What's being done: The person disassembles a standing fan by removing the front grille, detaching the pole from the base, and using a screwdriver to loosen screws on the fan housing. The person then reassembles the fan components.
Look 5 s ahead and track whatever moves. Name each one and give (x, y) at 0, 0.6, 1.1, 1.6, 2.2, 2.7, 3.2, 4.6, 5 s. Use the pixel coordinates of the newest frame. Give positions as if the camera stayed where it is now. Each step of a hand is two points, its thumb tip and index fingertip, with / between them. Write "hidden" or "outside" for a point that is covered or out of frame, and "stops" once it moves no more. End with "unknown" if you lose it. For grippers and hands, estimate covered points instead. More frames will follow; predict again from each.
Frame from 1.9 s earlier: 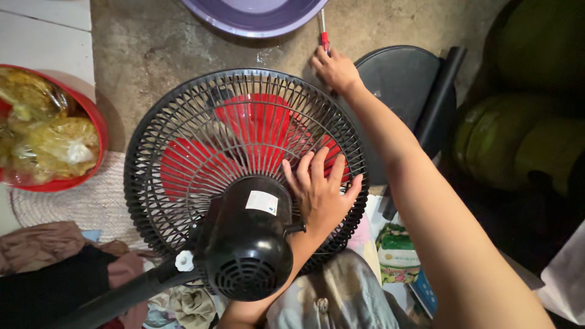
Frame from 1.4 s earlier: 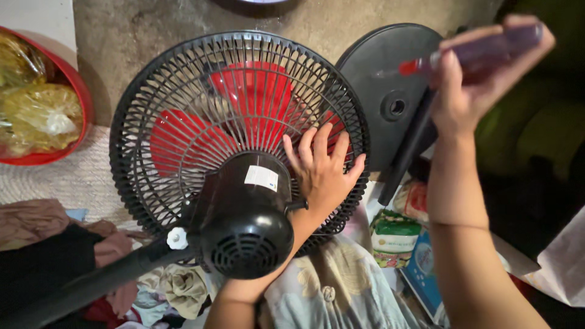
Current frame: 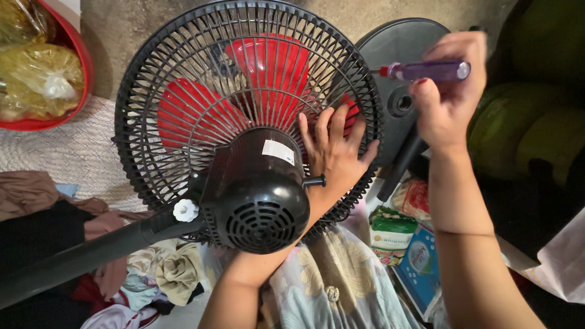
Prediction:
purple and red screwdriver: (416, 71) (407, 75) (399, 79) (405, 66) (394, 68) (399, 69) (406, 70) (411, 67) (417, 66)
left hand: (373, 142)/(359, 120) (386, 113)/(375, 78) (395, 86)/(389, 64) (384, 93)/(362, 48) (393, 81)/(380, 52) (406, 81)/(399, 43) (398, 77)/(396, 53) (398, 83)/(397, 55) (394, 78)/(398, 57)
right hand: (415, 81)/(433, 65) (423, 95)/(400, 79) (398, 74)/(422, 76) (410, 81)/(414, 65) (401, 69)/(421, 62) (417, 86)/(405, 71) (397, 88)/(409, 58) (392, 93)/(399, 62) (413, 86)/(401, 67)

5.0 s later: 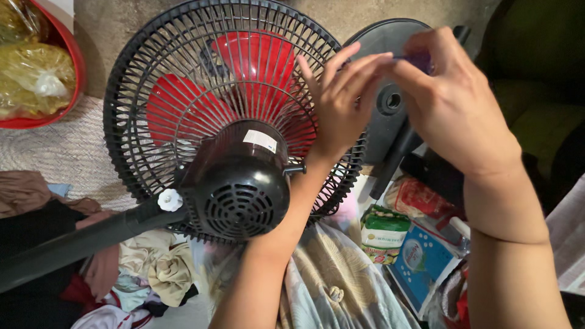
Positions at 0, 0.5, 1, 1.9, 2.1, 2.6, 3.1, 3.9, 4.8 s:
black standing fan with red blades: (238, 137) (236, 140) (240, 142) (240, 141) (238, 142) (243, 144) (241, 147) (248, 162) (252, 174)
purple and red screwdriver: (404, 62) (397, 73) (383, 72) (403, 77) (427, 59) (370, 40) (382, 41) (342, 218) (327, 217)
left hand: (384, 76)/(387, 55) (365, 100)/(333, 66) (368, 102)/(341, 69) (365, 111)/(347, 75) (367, 116)/(347, 80) (364, 118)/(350, 83) (361, 117)/(348, 89) (300, 243)/(303, 237) (296, 237)/(293, 219)
right hand: (401, 82)/(388, 63) (402, 83)/(429, 79) (384, 79)/(402, 68) (406, 80)/(421, 70) (426, 72)/(445, 56) (351, 54)/(352, 62) (364, 48)/(357, 47) (324, 225)/(322, 212) (309, 219)/(309, 212)

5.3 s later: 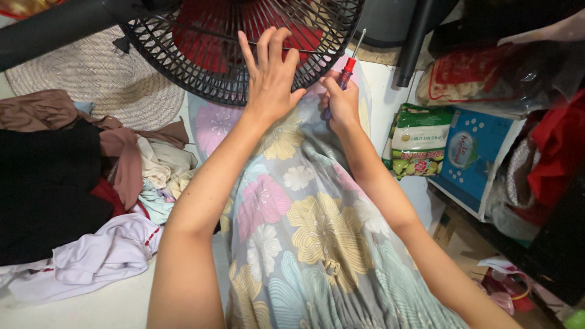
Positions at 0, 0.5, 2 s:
black standing fan with red blades: (238, 13) (238, 10) outside
right hand: (323, 78)/(327, 79) (317, 83)/(323, 80) (329, 82)/(337, 67)

